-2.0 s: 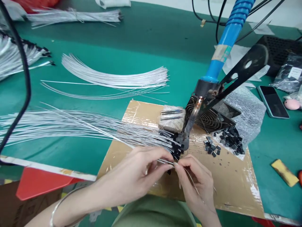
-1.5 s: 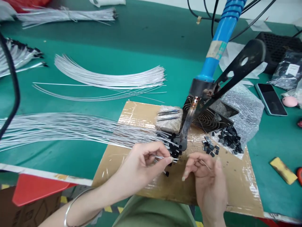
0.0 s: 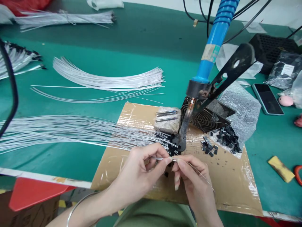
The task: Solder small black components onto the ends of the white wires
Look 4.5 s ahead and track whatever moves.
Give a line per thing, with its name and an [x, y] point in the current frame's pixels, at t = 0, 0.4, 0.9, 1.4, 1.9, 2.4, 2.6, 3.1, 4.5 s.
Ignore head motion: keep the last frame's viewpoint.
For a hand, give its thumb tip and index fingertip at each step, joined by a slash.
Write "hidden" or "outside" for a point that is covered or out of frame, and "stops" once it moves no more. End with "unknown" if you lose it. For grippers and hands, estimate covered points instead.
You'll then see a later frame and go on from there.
pair of white wires: [98, 144] [97, 147] [97, 150] [98, 150] [98, 150] [98, 151] [99, 152] [100, 151] [101, 150]
right hand: [178, 160]/[173, 161] [179, 157]/[174, 159] [180, 158]/[173, 159] [180, 158]/[175, 159] [180, 155]/[176, 161] [191, 154]/[178, 156] [182, 158]/[176, 159] [179, 160]/[175, 160] [180, 160]/[175, 161]

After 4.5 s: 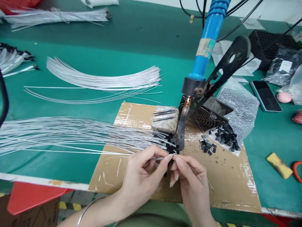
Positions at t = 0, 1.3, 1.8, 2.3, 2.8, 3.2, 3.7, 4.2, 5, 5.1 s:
pair of white wires: [95, 152] [96, 158] [95, 156] [96, 155] [97, 151] [98, 150] [97, 148] [94, 147] [96, 144] [96, 144]
thin solder wire: [200, 178] [244, 189] [242, 186] [231, 178] [207, 176] [207, 178] [205, 176] [202, 180] [202, 176] [202, 176]
small black component: hidden [215, 146] [212, 149] [203, 152] [176, 154] [176, 153] [177, 149] [177, 144] [177, 142] [177, 142]
left hand: [168, 155]/[168, 165] [168, 154]/[171, 157] [168, 154]/[171, 161] [170, 153]/[171, 160] [173, 155]/[174, 162] [173, 154]/[174, 163] [172, 149]/[172, 156] [172, 145]/[171, 151] [172, 140]/[173, 145] [172, 140]/[174, 145]
right hand: [178, 160]/[173, 161] [218, 149]/[218, 148] [215, 149]/[218, 150] [203, 150]/[204, 149] [178, 151]/[177, 153] [179, 151]/[176, 154] [202, 156]/[196, 148] [190, 156]/[189, 167] [188, 152]/[189, 162] [188, 152]/[188, 162]

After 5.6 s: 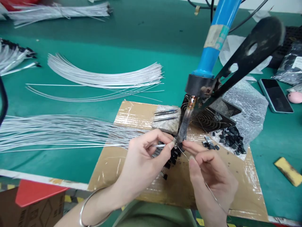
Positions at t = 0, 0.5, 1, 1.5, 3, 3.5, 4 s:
pair of white wires: [90, 147] [89, 147] [88, 147] [85, 147] [83, 147] stops
thin solder wire: [206, 184] [205, 184] [203, 184] [201, 186] [199, 186] [198, 185] [196, 186]
right hand: [190, 157]/[191, 169] [189, 157]/[191, 167] [188, 157]/[190, 167] [186, 159]/[187, 167] [184, 157]/[185, 165] [184, 157]/[184, 165] [182, 159]/[183, 163]

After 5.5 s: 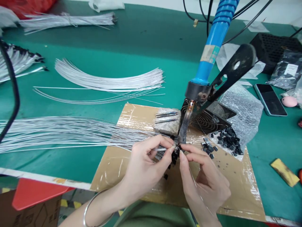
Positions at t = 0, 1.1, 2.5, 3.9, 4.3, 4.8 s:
pair of white wires: hidden hidden [97, 90] [85, 100] [89, 113] [100, 140]
thin solder wire: [195, 183] [221, 184] hidden [230, 192] [226, 191] [200, 187]
left hand: [171, 147]/[175, 154] [167, 148]/[166, 156] [141, 93]/[138, 94] [131, 85]/[131, 89] [130, 118]/[124, 124] [146, 156]/[140, 166]
right hand: [182, 156]/[182, 160] [234, 159]/[215, 156] [236, 158]/[216, 156] [213, 164]/[204, 164] [207, 164]/[199, 166] [174, 166]/[171, 176]

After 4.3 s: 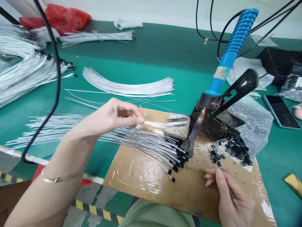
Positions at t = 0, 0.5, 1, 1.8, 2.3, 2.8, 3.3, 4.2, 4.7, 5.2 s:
pair of white wires: [116, 114] [122, 138] [122, 139] [121, 144] [121, 144] [121, 141] [120, 142] [120, 144] [120, 143] [120, 145]
thin solder wire: [235, 200] [209, 191] [210, 190] [223, 187] [214, 191] [214, 193] [226, 190] [211, 187] [210, 184] [211, 187]
left hand: [147, 120]/[141, 126] [158, 156]/[152, 164] [157, 157]/[150, 167] [185, 170]/[178, 177] [182, 162]/[181, 173] [180, 168]/[178, 180] [181, 169]/[177, 179] [183, 167]/[179, 177] [181, 167]/[177, 179] [180, 163]/[180, 174]
right hand: [215, 170]/[206, 172] [183, 168]/[180, 178] [185, 168]/[184, 181] [200, 165]/[195, 170] [189, 167]/[185, 169] [186, 171]/[183, 179] [202, 169]/[199, 172] [189, 169]/[183, 170] [188, 169]/[182, 173] [189, 166]/[181, 168]

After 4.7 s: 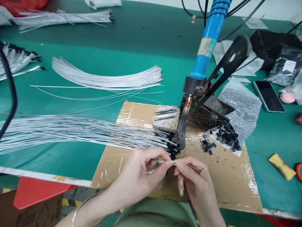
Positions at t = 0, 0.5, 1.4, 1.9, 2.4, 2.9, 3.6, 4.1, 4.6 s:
pair of white wires: [99, 143] [99, 145] [96, 150] [96, 150] [96, 148] [97, 150] [97, 154] [98, 154] [99, 153]
thin solder wire: [200, 174] [201, 177] [200, 178] [200, 178] [201, 172] [201, 177] [235, 186] [237, 182] [223, 178]
small black component: hidden hidden hidden hidden hidden hidden [210, 151] [215, 149] [199, 154]
left hand: [171, 161]/[168, 173] [170, 157]/[171, 168] [170, 156]/[169, 165] [170, 157]/[171, 166] [168, 157]/[171, 167] [169, 156]/[171, 165] [168, 155]/[171, 159] [170, 155]/[172, 163] [171, 152]/[172, 158]
right hand: [178, 162]/[173, 167] [179, 159]/[172, 161] [178, 161]/[174, 160] [178, 161]/[174, 162] [178, 160]/[175, 164] [179, 159]/[174, 161] [211, 152]/[213, 150] [218, 150]/[215, 152] [199, 154]/[198, 155]

